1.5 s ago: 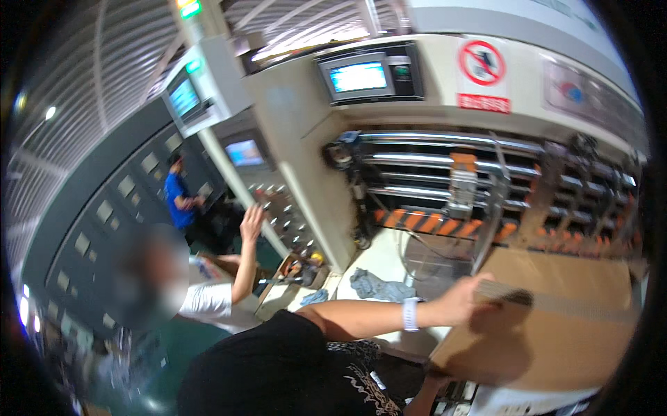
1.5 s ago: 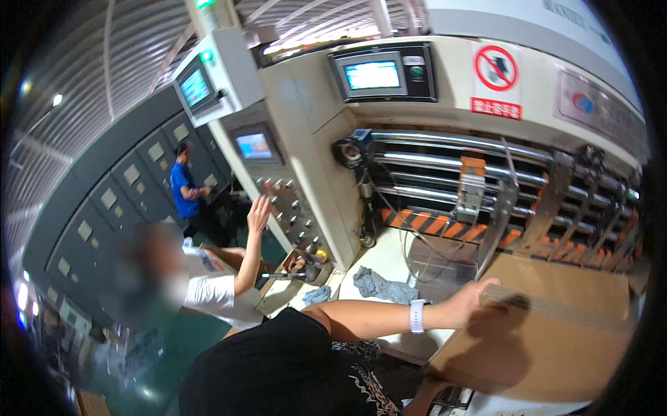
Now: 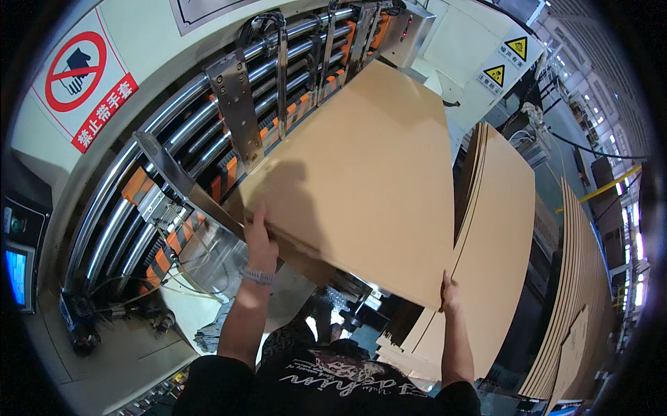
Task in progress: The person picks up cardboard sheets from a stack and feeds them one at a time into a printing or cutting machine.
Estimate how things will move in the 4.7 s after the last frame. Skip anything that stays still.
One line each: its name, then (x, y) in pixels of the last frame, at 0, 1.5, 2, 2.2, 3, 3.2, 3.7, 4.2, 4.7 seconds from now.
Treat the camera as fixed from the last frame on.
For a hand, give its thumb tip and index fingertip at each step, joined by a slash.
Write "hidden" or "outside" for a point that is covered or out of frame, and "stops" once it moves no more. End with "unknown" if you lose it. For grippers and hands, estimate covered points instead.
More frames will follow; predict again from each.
bundle of brown cardboard sheets: (365, 182) (332, 156) (328, 160) (328, 161) (331, 165) (328, 165) (328, 164) (322, 171) (322, 172)
left hand: (254, 206)/(255, 200) (276, 174)/(239, 180) (269, 180)/(235, 186) (272, 184)/(237, 187) (262, 219)/(239, 216) (261, 220)/(239, 217) (262, 224)/(241, 218) (264, 227)/(242, 225) (266, 228)/(243, 226)
right hand: (441, 270)/(434, 277) (397, 221)/(384, 220) (389, 225)/(374, 225) (385, 227)/(369, 226) (365, 246)/(352, 244) (366, 245)/(352, 243) (366, 247)/(352, 246) (364, 250)/(349, 250) (364, 253)/(350, 252)

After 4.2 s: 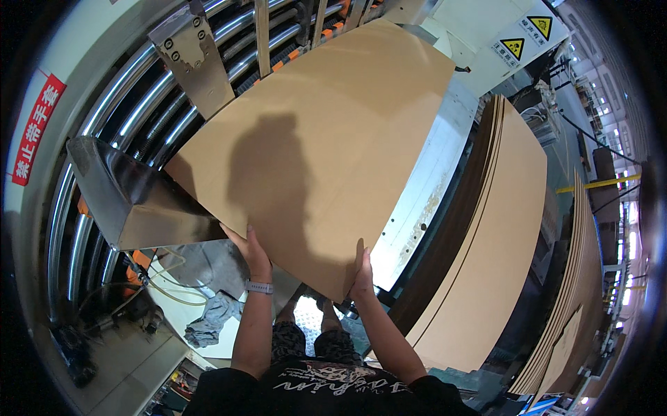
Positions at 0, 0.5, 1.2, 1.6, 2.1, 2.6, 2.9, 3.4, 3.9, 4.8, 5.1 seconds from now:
bundle of brown cardboard sheets: (323, 146) (324, 146) (321, 145) (322, 147) (319, 147) (342, 140) (348, 131) stops
bundle of brown cardboard sheets: (498, 239) (498, 239) (498, 239) (498, 239) (498, 239) (498, 239) (498, 239) (470, 277) (458, 277) (442, 248) (437, 247)
left hand: (250, 225)/(224, 220) (252, 226)/(225, 221) (253, 227)/(226, 221) (253, 227)/(228, 223) (249, 225)/(227, 221) (245, 226)/(241, 219) (304, 257)/(295, 242) (405, 314)/(392, 300) (417, 317)/(408, 315) (358, 289)/(352, 274) (332, 279)/(326, 267)
right hand: (371, 248)/(353, 244) (372, 250)/(354, 245) (365, 249)/(354, 243) (364, 250)/(352, 245) (355, 263)/(341, 261) (330, 260)/(328, 256) (347, 279)/(346, 272) (477, 356)/(478, 359) (479, 351)/(474, 354) (434, 362)/(424, 354) (426, 366)/(412, 358)

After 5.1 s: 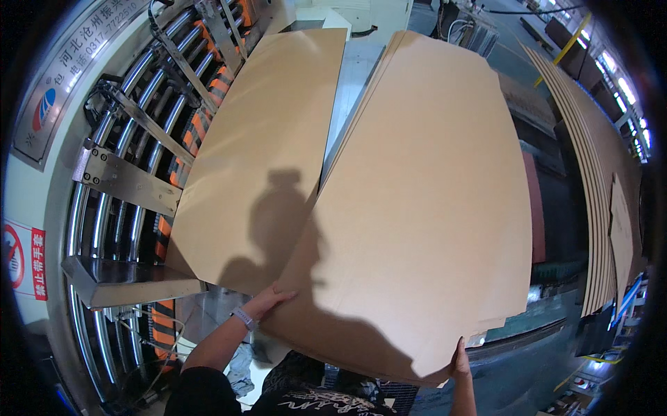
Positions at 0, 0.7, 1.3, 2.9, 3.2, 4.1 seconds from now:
bundle of brown cardboard sheets: (406, 208) (270, 189) (294, 194) (245, 190) (190, 180) (201, 180)
left hand: (292, 291)/(291, 281) (175, 403)/(123, 334) outside (177, 294)/(186, 286) (144, 274)/(142, 261) (153, 269)/(156, 253)
right hand: (463, 338)/(448, 334) (327, 294)/(307, 289) (337, 286)/(321, 287) (422, 247)/(410, 247) (315, 237)/(317, 244) (311, 189)/(312, 189)

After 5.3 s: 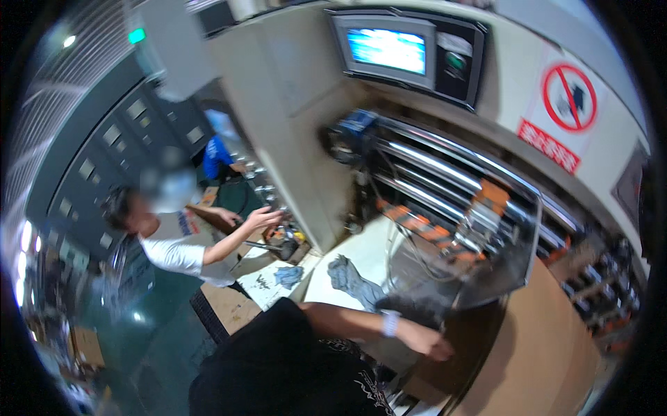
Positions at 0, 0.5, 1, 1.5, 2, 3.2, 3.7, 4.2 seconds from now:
bundle of brown cardboard sheets: (532, 359) (524, 344) (534, 378) (528, 364) (526, 358) (515, 357) (510, 356) (510, 353)
left hand: (439, 362)/(451, 355) (152, 93)/(141, 81) (175, 93)/(167, 85) (464, 340)/(465, 323) (474, 343)/(468, 318) (465, 341)/(456, 316) (462, 341)/(453, 318) (459, 339)/(452, 317)
right hand: (473, 405)/(475, 397) (481, 390)/(482, 380) outside outside/(456, 415) outside/(439, 415) outside/(431, 403) (434, 414)/(429, 401) (430, 415)/(422, 400)

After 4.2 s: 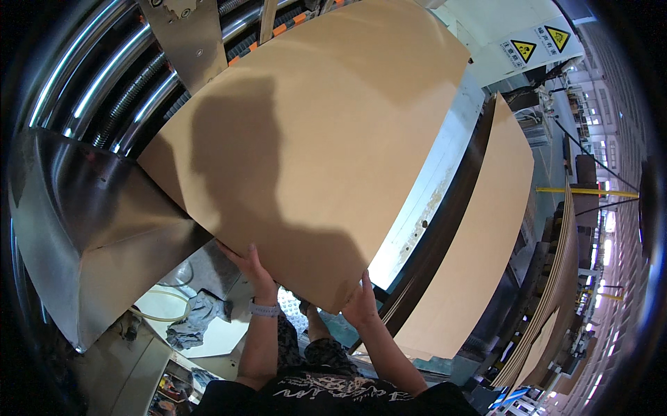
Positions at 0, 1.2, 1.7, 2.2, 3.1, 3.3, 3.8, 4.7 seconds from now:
bundle of brown cardboard sheets: (313, 135) (311, 135) (312, 136) (316, 141) (322, 89) stops
bundle of brown cardboard sheets: (482, 237) (482, 237) (482, 237) (482, 237) (482, 237) (482, 237) (450, 270) (455, 246)
right hand: (368, 271)/(341, 268) (366, 269)/(339, 264) (362, 267)/(336, 264) (351, 266)/(332, 260) (407, 323)/(405, 317) (441, 345)/(441, 348) (455, 336)/(447, 338) (438, 346)/(421, 345)

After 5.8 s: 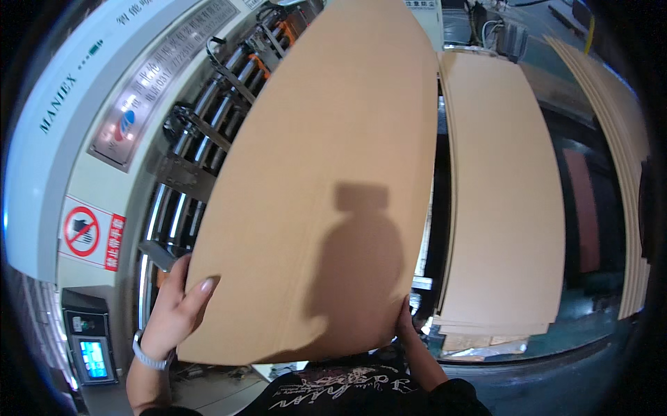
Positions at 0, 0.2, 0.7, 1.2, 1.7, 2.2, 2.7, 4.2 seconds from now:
bundle of brown cardboard sheets: (328, 187) (310, 181) (314, 195) (349, 187) (355, 202) (345, 176) (336, 186) (270, 186)
left hand: (210, 279)/(205, 258) (242, 294)/(230, 265) (270, 351)/(226, 288) (306, 363)/(280, 301) (301, 407)/(260, 360) (342, 326)/(319, 316) (274, 298)/(270, 295) (248, 262)/(245, 256)
right hand: (408, 297)/(392, 298) (381, 283)/(369, 291) (381, 285)/(372, 298) (382, 264)/(386, 256) (396, 159)/(393, 139) (418, 250)/(414, 259) (430, 268)/(415, 272) (351, 221)/(338, 222)

